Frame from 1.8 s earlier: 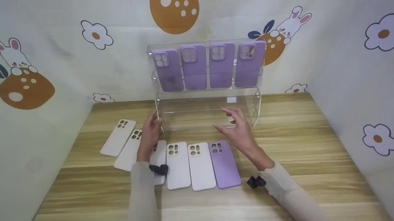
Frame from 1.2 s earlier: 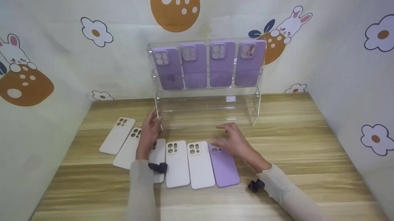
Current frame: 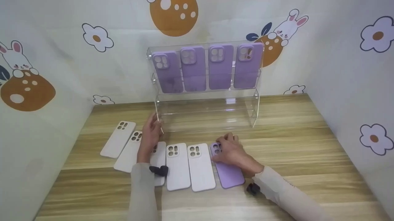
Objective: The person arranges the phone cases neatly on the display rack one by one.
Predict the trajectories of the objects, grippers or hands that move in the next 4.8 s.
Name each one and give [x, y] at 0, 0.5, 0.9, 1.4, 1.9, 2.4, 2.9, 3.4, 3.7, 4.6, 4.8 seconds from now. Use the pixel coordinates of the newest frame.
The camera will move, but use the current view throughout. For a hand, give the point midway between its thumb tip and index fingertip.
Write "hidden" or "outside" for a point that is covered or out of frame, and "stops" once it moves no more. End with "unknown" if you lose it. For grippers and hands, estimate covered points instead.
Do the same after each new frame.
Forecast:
purple phone case: [227, 164] [228, 163] [230, 150] [239, 115] [242, 92] [248, 71] [248, 78] [245, 89] stops
right hand: [213, 152] [213, 151] [217, 135] [228, 102] [232, 77] [241, 55] [243, 63] [237, 77] [241, 76] [255, 89] [258, 93]

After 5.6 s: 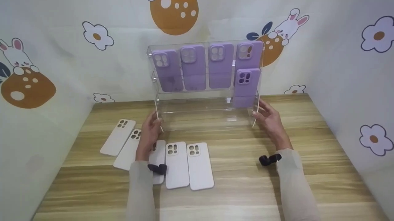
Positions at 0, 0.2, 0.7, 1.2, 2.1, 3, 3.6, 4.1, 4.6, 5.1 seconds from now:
white phone case: [118, 138] [118, 138] [118, 138] [118, 137] [120, 134] [135, 116] [165, 103] [191, 84] [207, 73] [216, 77]
left hand: [157, 116] [157, 115] [136, 118] [127, 123] [125, 121] [138, 100] [169, 85] [194, 66] [208, 57] [220, 62]

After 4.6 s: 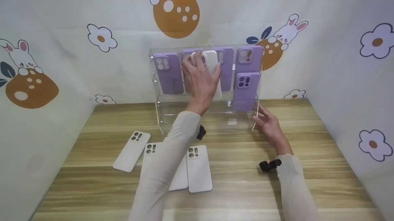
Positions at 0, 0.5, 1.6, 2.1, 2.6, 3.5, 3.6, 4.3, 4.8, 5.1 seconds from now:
white phone case: [207, 76] [217, 80] [223, 92] [224, 96] stops
white phone case: [132, 152] [132, 152] [132, 152] [132, 152] [132, 152] [132, 151] [132, 151] [133, 150] [131, 146] [131, 137]
left hand: [208, 60] [220, 64] [221, 83] [199, 102] [163, 115] [141, 138] [141, 139] [140, 140] [137, 134] [136, 125]

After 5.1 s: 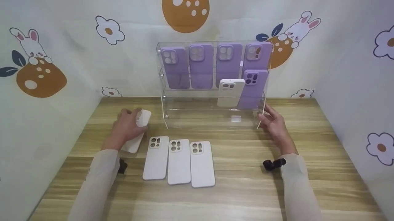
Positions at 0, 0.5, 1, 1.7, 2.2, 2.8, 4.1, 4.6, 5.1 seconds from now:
white phone case: [135, 131] [144, 117] [162, 97] [195, 70] [201, 74] [200, 83] [200, 92] stops
left hand: [141, 119] [147, 104] [165, 83] [196, 57] [201, 62] [202, 73] [184, 101] [162, 124] [160, 141]

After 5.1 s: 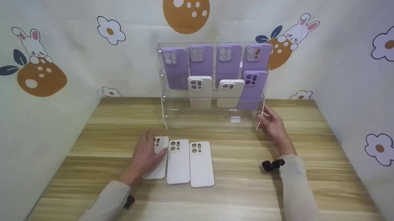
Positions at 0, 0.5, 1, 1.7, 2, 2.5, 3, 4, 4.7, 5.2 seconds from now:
white phone case: [156, 158] [157, 157] [154, 157] [151, 140] [152, 122] [163, 100] [167, 78] [174, 85] [178, 91] [177, 93]
left hand: [159, 141] [161, 146] [158, 145] [154, 128] [155, 110] [167, 88] [170, 63] [177, 75] [178, 84] [169, 95]

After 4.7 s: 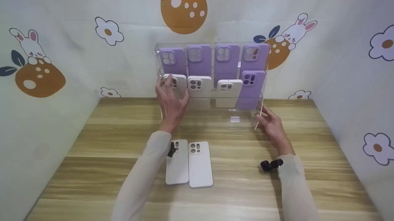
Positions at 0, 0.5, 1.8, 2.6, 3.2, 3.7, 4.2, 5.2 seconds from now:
white phone case: [177, 162] [177, 162] [177, 162] [173, 155] [184, 136] [197, 114] [199, 98] [198, 110]
left hand: [176, 84] [168, 96] [180, 147] [179, 142] [189, 124] [199, 99] [199, 86] [200, 99]

